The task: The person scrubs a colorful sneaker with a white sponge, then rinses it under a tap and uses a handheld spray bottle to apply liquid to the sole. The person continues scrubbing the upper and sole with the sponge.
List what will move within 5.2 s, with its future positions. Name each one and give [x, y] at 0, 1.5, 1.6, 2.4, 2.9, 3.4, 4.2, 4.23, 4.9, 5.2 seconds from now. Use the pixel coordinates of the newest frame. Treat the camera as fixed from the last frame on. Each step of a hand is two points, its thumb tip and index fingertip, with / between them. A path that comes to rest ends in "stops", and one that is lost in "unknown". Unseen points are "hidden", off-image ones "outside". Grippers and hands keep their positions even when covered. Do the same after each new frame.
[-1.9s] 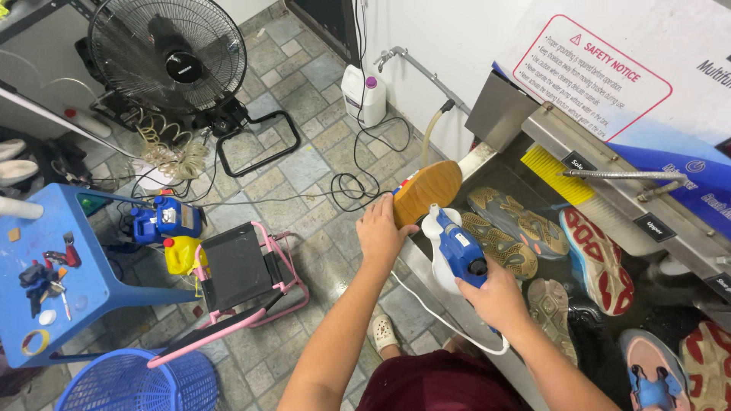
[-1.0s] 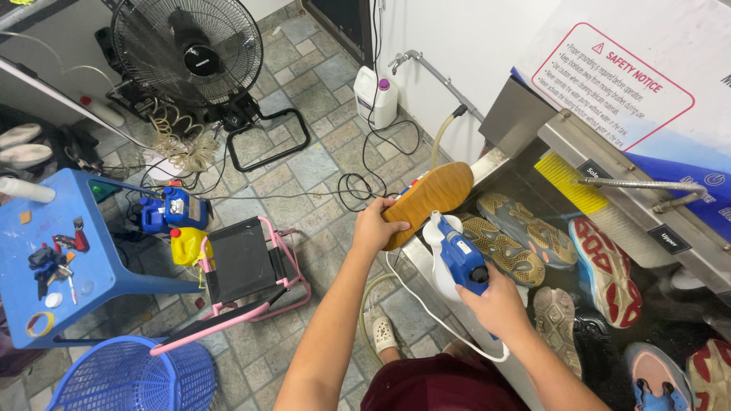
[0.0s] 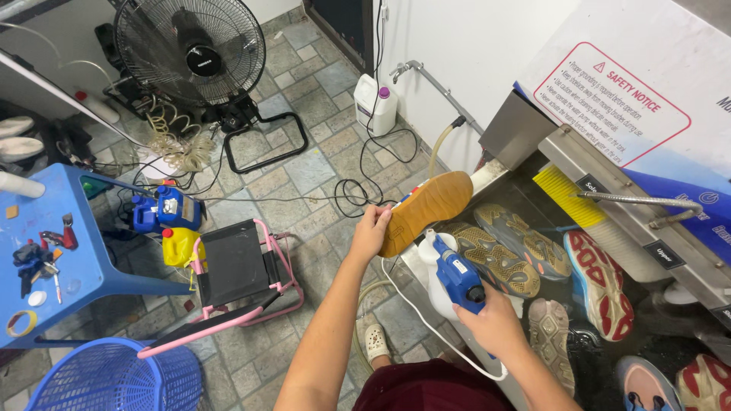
colorful sneaker with orange gum sole: [424, 210] [421, 206] [421, 206] [414, 199] [394, 166] [382, 212] [396, 202] stops
blue and white electric spray gun: [453, 276] [465, 277] [469, 271] [477, 285] [488, 305] [479, 304] [472, 298] [473, 298] [466, 281] [464, 278]
left hand: [388, 212]/[386, 215] [383, 209]/[385, 215] [383, 210]/[385, 214] [418, 211]/[405, 174] [384, 166]/[368, 149] [355, 240]/[342, 219] [395, 228]/[386, 194] [396, 228]/[387, 194] [394, 234]/[384, 200] [394, 235]/[384, 200]
right hand: [457, 308]/[467, 285] [465, 307]/[475, 294] [467, 301]/[476, 290] [473, 313]/[479, 305] [476, 332]/[483, 326] [470, 333]/[477, 323] [467, 328]/[475, 314] [467, 327]/[475, 314] [465, 312]/[476, 290] [462, 310]/[473, 287]

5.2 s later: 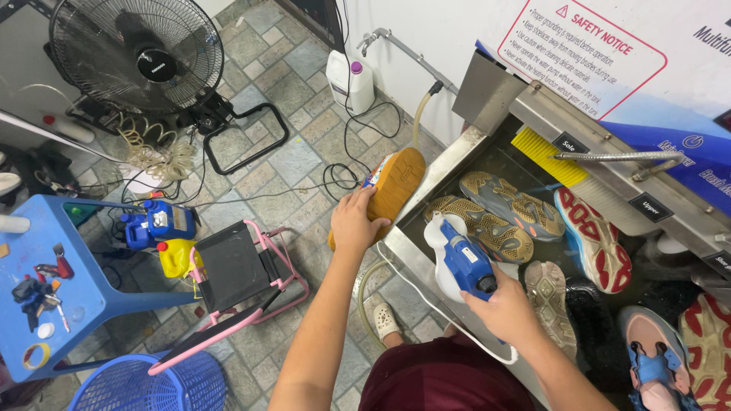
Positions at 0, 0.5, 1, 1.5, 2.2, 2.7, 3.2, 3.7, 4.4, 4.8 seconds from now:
blue and white electric spray gun: [464, 261] [462, 265] [456, 254] [455, 249] [448, 255] [458, 249] [458, 247] [458, 248] [471, 249] [466, 243]
right hand: [464, 295]/[475, 270] [464, 298]/[474, 274] [456, 288]/[466, 266] [455, 283]/[464, 261] [451, 288]/[461, 266] [459, 283]/[469, 263] [459, 281]/[468, 259] [459, 282]/[468, 259] [469, 282]/[479, 260] [466, 275]/[477, 261]

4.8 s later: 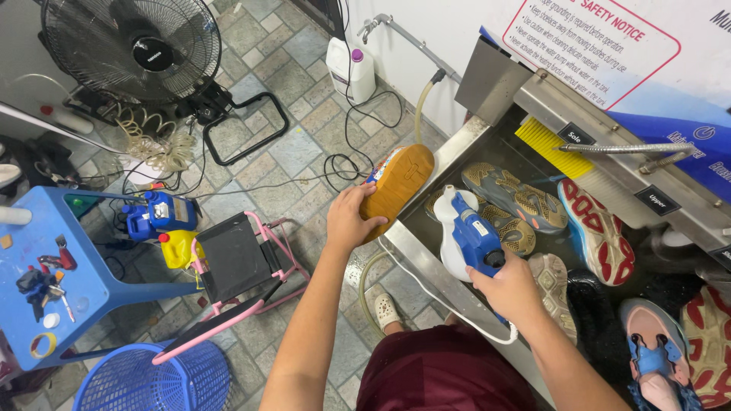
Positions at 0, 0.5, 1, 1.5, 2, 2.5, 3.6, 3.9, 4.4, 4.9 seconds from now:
blue and white electric spray gun: [471, 237] [469, 232] [471, 239] [468, 237] [468, 245] [467, 243] [460, 246] [456, 244] [452, 241] [454, 238]
right hand: [470, 269]/[481, 255] [468, 267]/[479, 248] [471, 271]/[481, 255] [467, 269]/[477, 253] [468, 275]/[476, 257] [467, 275]/[479, 255] [462, 279]/[471, 258] [457, 277]/[465, 259] [453, 274]/[459, 251] [453, 270]/[461, 251]

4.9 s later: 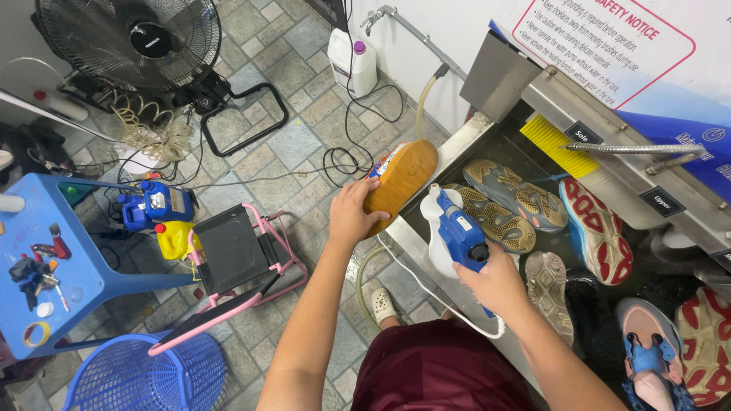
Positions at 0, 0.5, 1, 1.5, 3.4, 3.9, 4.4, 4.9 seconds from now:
colorful sneaker with orange gum sole: [396, 185] [397, 185] [396, 186] [393, 192] [390, 205] [389, 203] [382, 219] [375, 213]
small white sponge: [513, 260] [513, 260] [513, 260] [513, 260] [513, 260] [502, 256] [516, 265] [471, 228]
left hand: [388, 218]/[376, 184] [388, 217]/[377, 183] [384, 215]/[376, 184] [381, 204]/[375, 181] [398, 196]/[400, 191] [384, 183]/[388, 185] [379, 204]/[376, 200] [370, 201]/[357, 198]
right hand: [456, 267]/[464, 247] [457, 266]/[464, 249] [456, 273]/[465, 254] [464, 276]/[471, 263] outside [490, 248]/[500, 252] [502, 260]/[515, 256] [476, 232]/[475, 217]

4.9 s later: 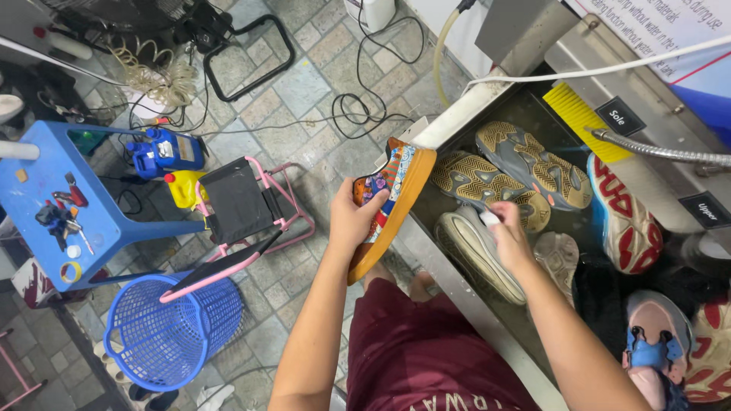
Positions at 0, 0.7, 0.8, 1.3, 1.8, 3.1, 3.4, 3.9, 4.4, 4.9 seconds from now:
colorful sneaker with orange gum sole: [389, 205] [391, 201] [391, 201] [394, 199] [393, 199] [400, 185] [407, 174] [406, 178] [402, 178] [393, 155]
small white sponge: [490, 218] [422, 170] [437, 147] [425, 167] [411, 182] [435, 144] [406, 216] [421, 193] [426, 146] [418, 207]
left hand: [385, 193]/[371, 187] [391, 186]/[373, 178] [392, 187]/[373, 180] [389, 181]/[374, 179] [389, 180]/[374, 178] [398, 166]/[382, 162] [400, 160]/[387, 158] [399, 160]/[385, 158] [397, 154]/[384, 150] [386, 144]/[375, 151]
right hand: [495, 225]/[496, 208] [409, 190]/[410, 180] [421, 166]/[423, 156] [410, 190]/[414, 181] [407, 196]/[407, 186] [426, 157]/[429, 132] [400, 230]/[393, 209] [407, 213]/[401, 193] [419, 160]/[437, 118] [421, 213]/[416, 193]

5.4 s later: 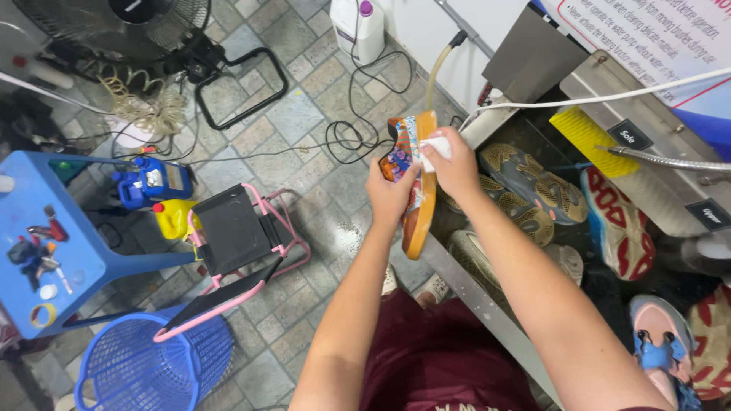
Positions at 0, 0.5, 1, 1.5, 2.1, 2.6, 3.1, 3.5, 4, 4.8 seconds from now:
colorful sneaker with orange gum sole: [415, 180] [419, 172] [402, 170] [398, 171] [400, 170] [396, 169] [403, 172] [397, 171] [404, 171] [403, 169]
small white sponge: [435, 152] [450, 187] [434, 202] [444, 230] [437, 220] [434, 234] [447, 252] [511, 256] [466, 237] [442, 214]
left hand: [415, 164]/[396, 165] [422, 163]/[412, 170] [414, 176]/[400, 170] [418, 190]/[413, 185] [416, 184]/[413, 178] [412, 186]/[409, 183] [414, 186]/[412, 182] [410, 187]/[408, 182] [416, 186]/[413, 182] [416, 185]/[414, 180]
right hand: [425, 149]/[435, 139] [441, 180]/[447, 176] [428, 195]/[435, 187] [437, 228]/[441, 218] [429, 216]/[433, 207] [428, 228]/[433, 220] [443, 245]/[450, 234] [515, 262]/[512, 240] [465, 234]/[466, 222] [434, 206]/[440, 199]

